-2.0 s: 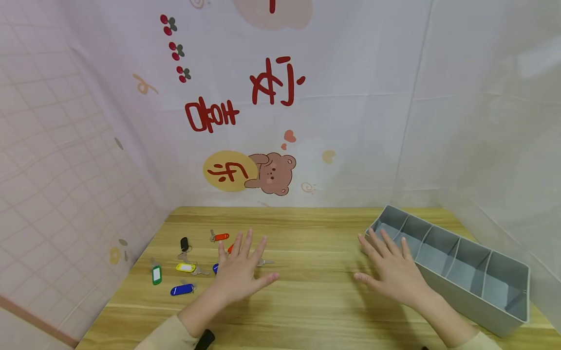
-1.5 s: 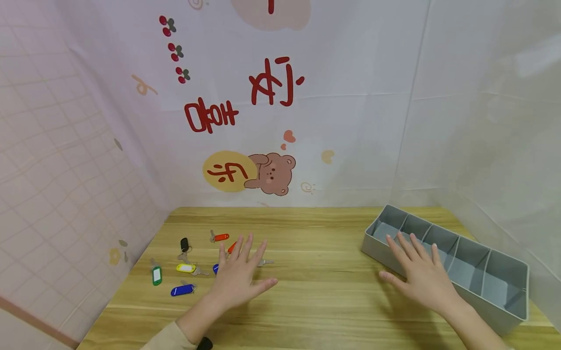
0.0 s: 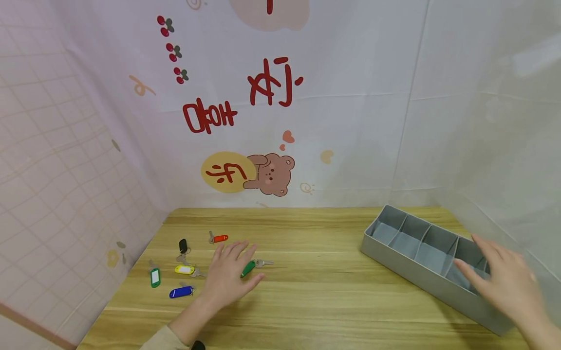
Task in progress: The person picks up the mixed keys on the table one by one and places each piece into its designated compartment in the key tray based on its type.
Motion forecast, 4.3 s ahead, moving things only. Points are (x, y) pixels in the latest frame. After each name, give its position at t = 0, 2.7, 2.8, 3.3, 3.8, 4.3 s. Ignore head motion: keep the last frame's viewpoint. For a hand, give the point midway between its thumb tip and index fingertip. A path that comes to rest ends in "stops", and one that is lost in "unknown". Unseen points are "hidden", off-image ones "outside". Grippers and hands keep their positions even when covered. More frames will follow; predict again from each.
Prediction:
gray five-compartment tray: (444, 265) hidden hidden hidden (398, 257) (370, 257)
left hand: (260, 262) (210, 256) (210, 256) (199, 256) (193, 255) (189, 253)

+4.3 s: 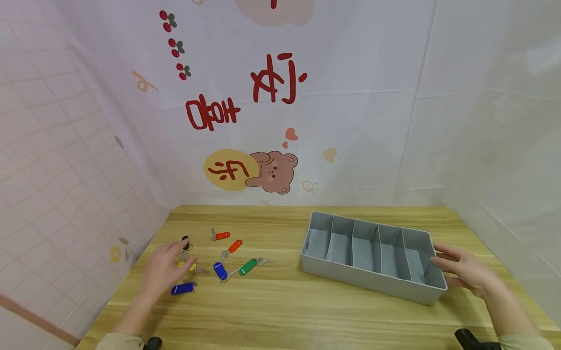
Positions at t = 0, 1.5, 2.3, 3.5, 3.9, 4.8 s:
gray five-compartment tray: (373, 257) (339, 258) (337, 258) (331, 258) stops
left hand: (191, 250) (162, 249) (152, 260) (152, 266) stops
right hand: (436, 255) (398, 248) (395, 248) (388, 247) stops

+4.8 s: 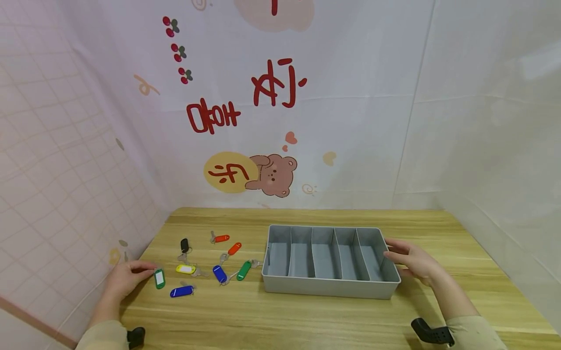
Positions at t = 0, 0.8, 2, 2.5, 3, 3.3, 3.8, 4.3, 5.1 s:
key with green tag: (159, 276) (164, 272) (180, 256) (187, 253) (203, 250) (215, 249) (238, 253) (250, 248) (281, 248)
left hand: (153, 272) (156, 265) (172, 252) (183, 247) (197, 243) (210, 243) (232, 245) (246, 240) (278, 239)

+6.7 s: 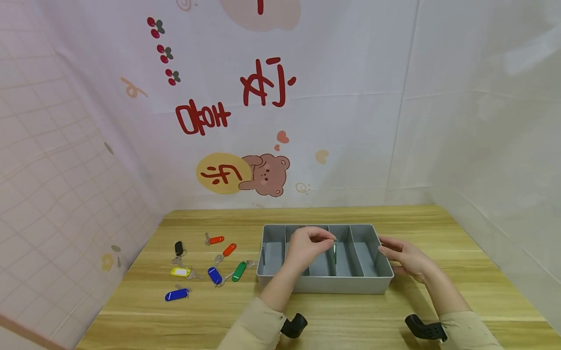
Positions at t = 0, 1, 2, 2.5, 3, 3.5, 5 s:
key with green tag: (335, 252) (359, 249) (367, 242) (365, 243) (359, 252) stops
left hand: (335, 242) (361, 239) (370, 233) (367, 233) (361, 228) (365, 231) (360, 241)

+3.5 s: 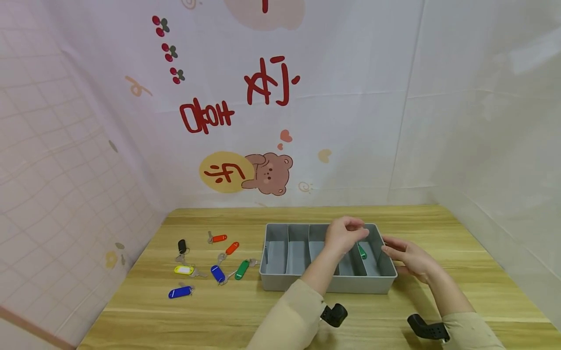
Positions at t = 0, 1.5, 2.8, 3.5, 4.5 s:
left hand: (368, 230) (363, 241) (324, 229) (292, 227) (261, 233)

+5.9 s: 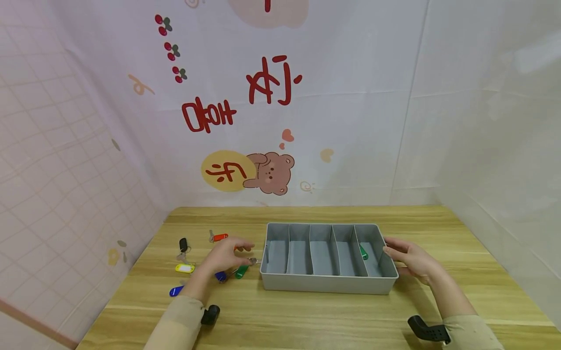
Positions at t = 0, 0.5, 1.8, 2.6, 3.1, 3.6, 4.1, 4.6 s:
key with green tag: (244, 269) (244, 269) (244, 268) (244, 265) (245, 263) (245, 260) (244, 257) (248, 246)
left hand: (253, 255) (251, 259) (250, 261) (249, 256) (249, 252) (247, 251) (247, 245) (246, 235)

